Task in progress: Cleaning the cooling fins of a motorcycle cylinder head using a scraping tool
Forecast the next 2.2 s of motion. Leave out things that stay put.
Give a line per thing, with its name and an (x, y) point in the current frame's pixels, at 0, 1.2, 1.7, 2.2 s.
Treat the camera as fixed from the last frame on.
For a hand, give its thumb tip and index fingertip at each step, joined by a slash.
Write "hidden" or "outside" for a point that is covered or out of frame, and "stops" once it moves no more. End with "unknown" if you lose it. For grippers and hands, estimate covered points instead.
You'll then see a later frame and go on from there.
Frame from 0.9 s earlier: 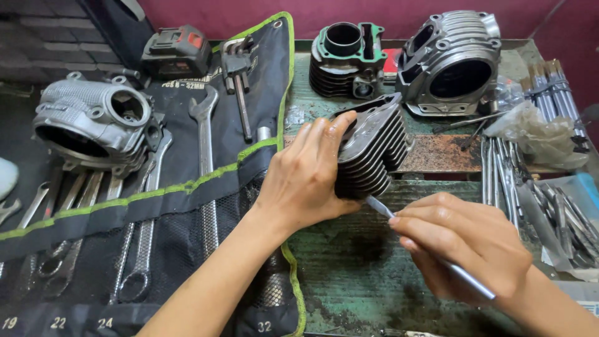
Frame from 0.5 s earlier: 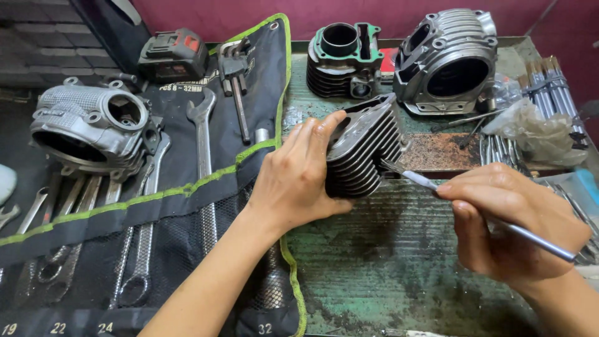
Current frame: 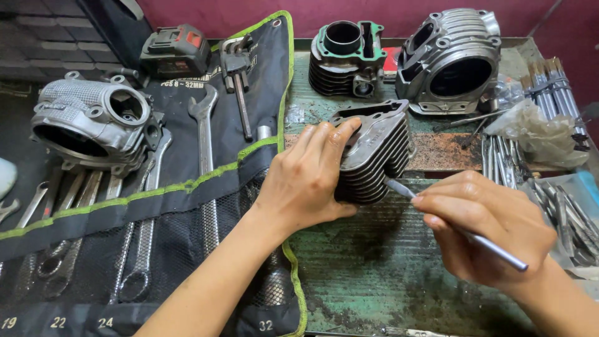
silver scraping tool: (456, 225) (462, 243) (466, 234) (474, 225)
right hand: (431, 215)/(418, 203) (434, 234)/(424, 218) (439, 220)/(424, 211) (449, 214)/(433, 201)

